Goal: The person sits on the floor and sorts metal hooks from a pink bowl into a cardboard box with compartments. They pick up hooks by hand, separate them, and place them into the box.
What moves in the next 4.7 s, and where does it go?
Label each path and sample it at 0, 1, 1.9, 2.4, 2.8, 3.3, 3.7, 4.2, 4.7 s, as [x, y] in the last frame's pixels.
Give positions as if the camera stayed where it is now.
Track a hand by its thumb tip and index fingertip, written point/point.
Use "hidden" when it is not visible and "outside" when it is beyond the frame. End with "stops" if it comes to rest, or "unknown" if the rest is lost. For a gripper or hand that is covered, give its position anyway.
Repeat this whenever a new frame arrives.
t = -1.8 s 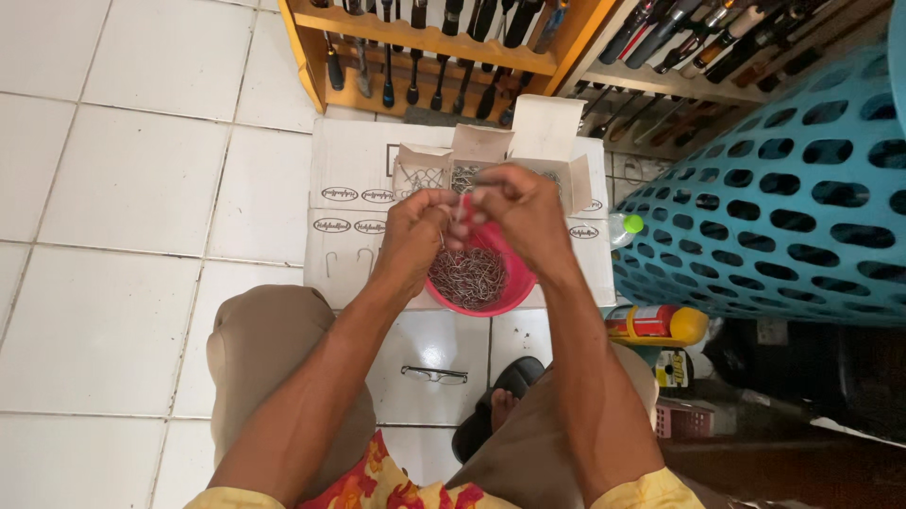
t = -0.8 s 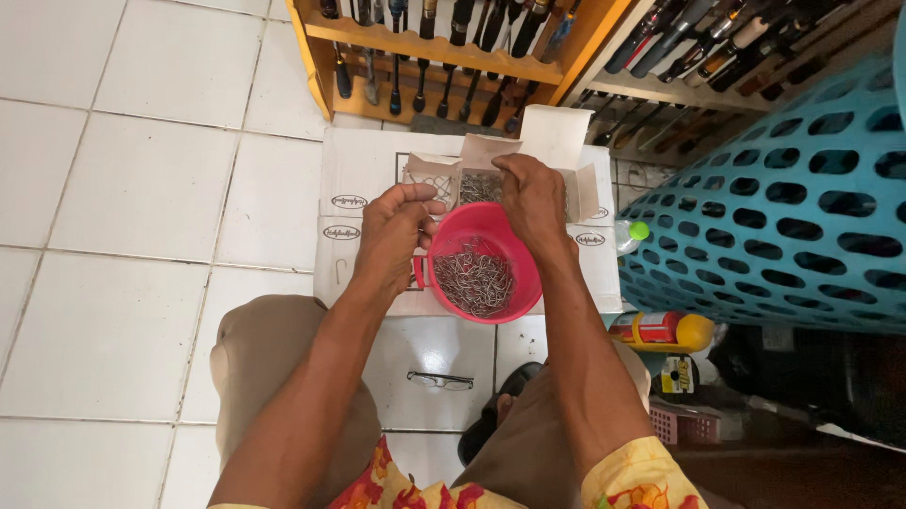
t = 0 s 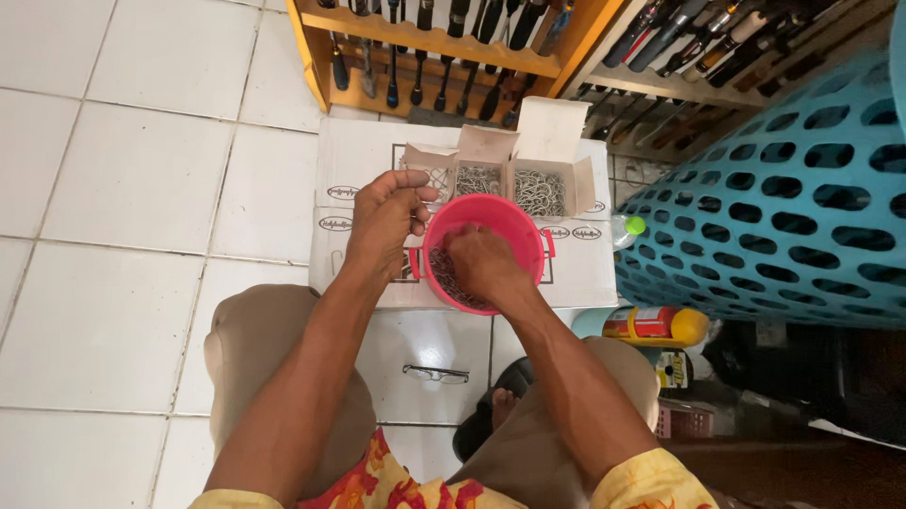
silver metal hook: [419, 215] [428, 214] [433, 219] [463, 226] [452, 234] [447, 227] stops
silver metal hook: hidden hidden [469, 230] [479, 219] [491, 211] [550, 182] hidden hidden hidden
left hand: [416, 201]/[426, 181] [428, 203]/[441, 188] [436, 204]/[452, 192] [464, 219]/[476, 211] [454, 227]/[470, 207] [447, 218]/[463, 205] stops
right hand: [465, 265]/[456, 251] [491, 264]/[479, 266] [475, 234]/[473, 237] [482, 227]/[482, 225] [492, 214]/[489, 214] [557, 176]/[556, 179] [535, 193]/[534, 190] [471, 270]/[476, 268] [464, 260]/[468, 260]

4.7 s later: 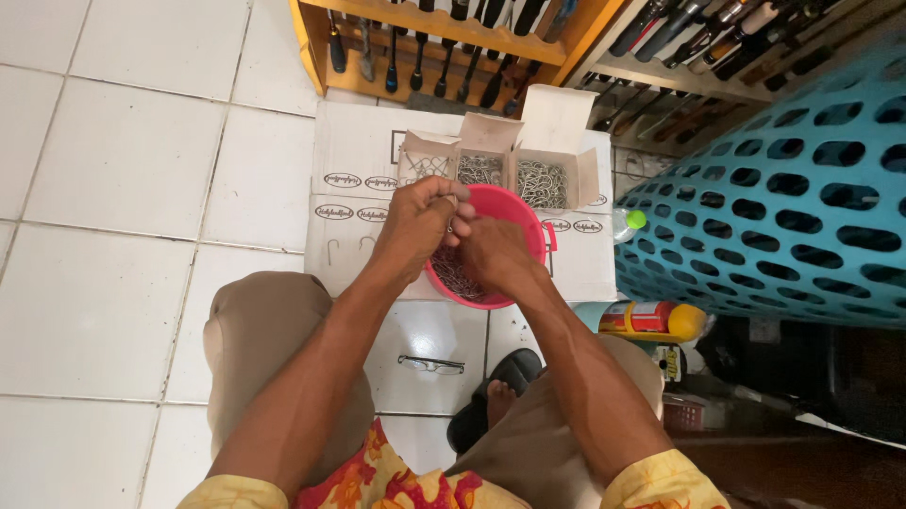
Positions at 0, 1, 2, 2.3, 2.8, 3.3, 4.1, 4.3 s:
silver metal hook: hidden [488, 222] [500, 163] [502, 158] hidden hidden hidden hidden
left hand: [452, 202]/[469, 195] [462, 215]/[480, 210] [443, 190]/[460, 182] [440, 188]/[455, 178] [441, 188]/[458, 179] [442, 190]/[457, 183] [442, 191]/[460, 182] [449, 196]/[469, 190]
right hand: [465, 251]/[469, 251] [497, 218]/[488, 213] [520, 173]/[513, 168] [509, 165]/[508, 151] [459, 273]/[452, 257] [445, 254]/[449, 252] [494, 231]/[485, 231] [499, 224]/[492, 223]

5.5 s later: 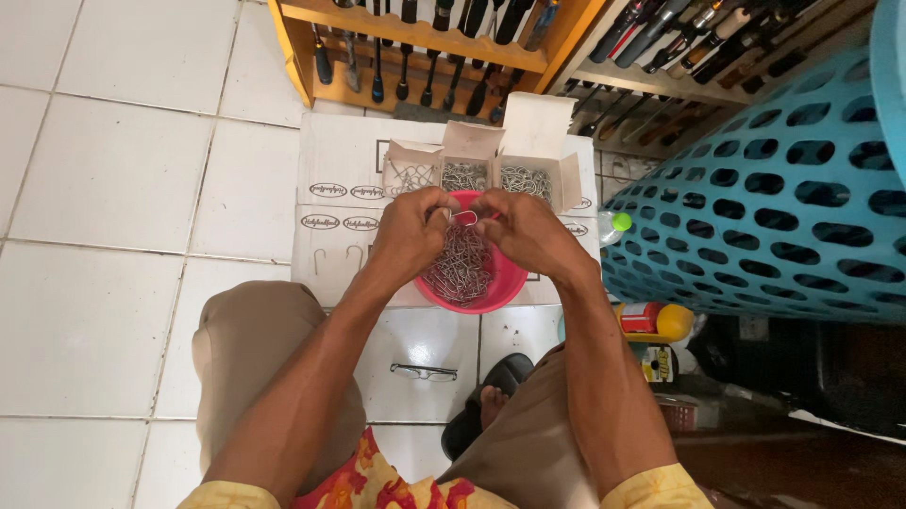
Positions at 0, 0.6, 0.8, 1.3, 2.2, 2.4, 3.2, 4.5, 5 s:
silver metal hook: [449, 219] [456, 222] [455, 228] [453, 229] [436, 204] [430, 203] [425, 202] [452, 218] [458, 227]
silver metal hook: [466, 218] [466, 219] [462, 226] [460, 227] [494, 155] [499, 156] hidden hidden hidden
silver metal hook: hidden hidden hidden hidden hidden hidden hidden [483, 214] [468, 226]
left hand: [445, 214]/[463, 208] [450, 219]/[461, 208] [456, 222]/[470, 213] [454, 218]/[471, 212] [427, 195]/[444, 188] [424, 194]/[441, 187] [420, 187]/[437, 181] [448, 210]/[461, 201] [451, 218]/[469, 208]
right hand: [484, 227]/[470, 216] [477, 211]/[462, 207] [468, 221]/[456, 213] [466, 228]/[457, 219] [502, 158]/[500, 150] [503, 159]/[498, 152] [442, 251]/[440, 247] [486, 216]/[477, 211] [471, 222]/[470, 218]

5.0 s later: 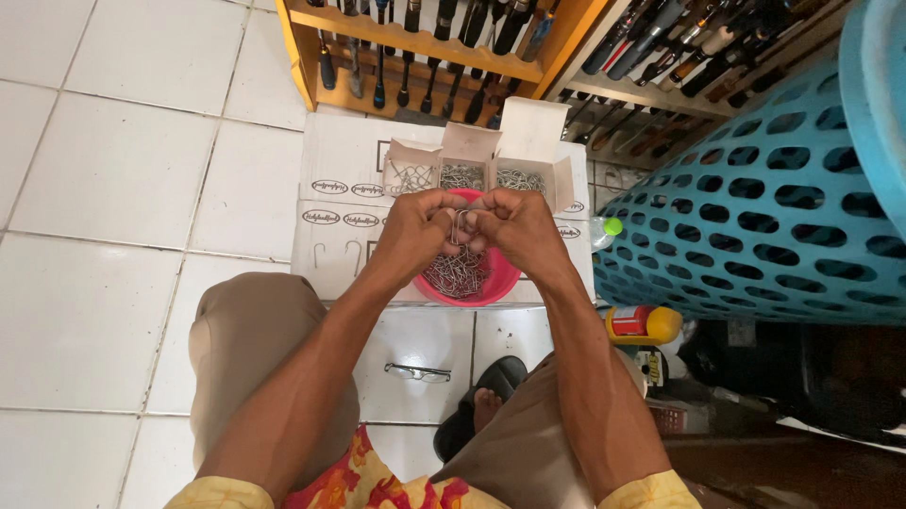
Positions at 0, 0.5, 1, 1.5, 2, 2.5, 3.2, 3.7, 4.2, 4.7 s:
silver metal hook: [454, 223] [435, 208] [423, 197] [421, 196] [421, 200] [420, 200] [431, 201] [449, 204] [438, 195] [438, 196]
silver metal hook: [464, 222] [481, 190] [489, 172] hidden hidden hidden hidden hidden hidden hidden
left hand: [448, 214]/[465, 205] [433, 196]/[447, 184] [421, 185]/[436, 177] [417, 180]/[432, 173] [417, 181]/[432, 175] [416, 182]/[431, 176] [431, 190]/[445, 184] [449, 201]/[457, 194] [436, 189]/[445, 186] [436, 188]/[444, 187]
right hand: [467, 218]/[466, 215] [493, 183]/[491, 179] [497, 166]/[497, 160] [492, 163]/[484, 160] [440, 251]/[435, 247] [441, 249]/[438, 246] [467, 214]/[459, 207] [454, 220]/[450, 199] [443, 224]/[443, 194] [447, 213]/[445, 189]

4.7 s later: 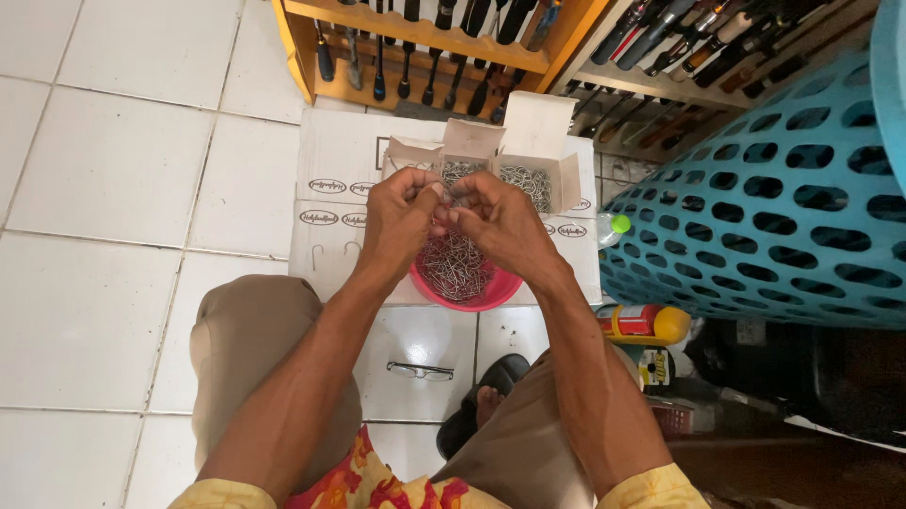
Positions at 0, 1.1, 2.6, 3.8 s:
silver metal hook: [450, 206] [450, 204] [460, 208] [469, 222]
right hand: [448, 215]/[446, 190] [454, 211]/[449, 192] [459, 221]/[453, 199] [479, 230]/[475, 208]

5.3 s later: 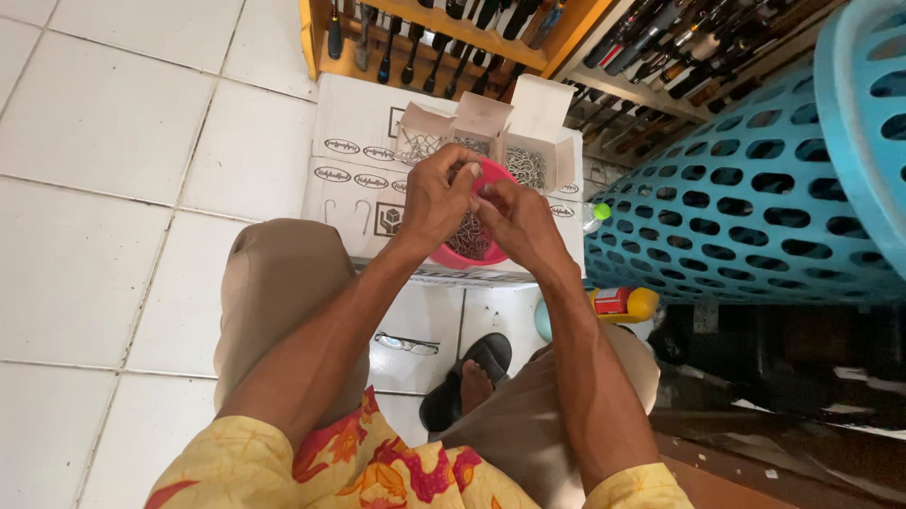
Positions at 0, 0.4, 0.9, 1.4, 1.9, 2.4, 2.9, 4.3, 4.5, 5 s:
silver metal hook: [474, 175] [476, 172] [470, 167] [471, 167] [463, 165] [475, 180] [464, 182] [456, 178] stops
silver metal hook: [474, 199] [475, 201] [478, 184] [485, 184] [493, 186] [497, 169] [490, 183] [470, 175] stops
left hand: [470, 167]/[480, 162] [471, 164]/[480, 160] [466, 160]/[473, 156] [460, 156]/[471, 156] [454, 160]/[458, 158] [484, 180]/[486, 182] [467, 178]/[473, 170] [447, 148]/[464, 159] [437, 145]/[464, 156] [438, 145]/[463, 158]
right hand: [473, 207]/[475, 199] [474, 193]/[477, 184] [474, 191]/[475, 187] [486, 178]/[481, 184] [481, 187]/[482, 161] [509, 161]/[501, 156] [500, 170]/[491, 162] [478, 171]/[476, 173] [472, 173]/[469, 176] [471, 172]/[467, 174]

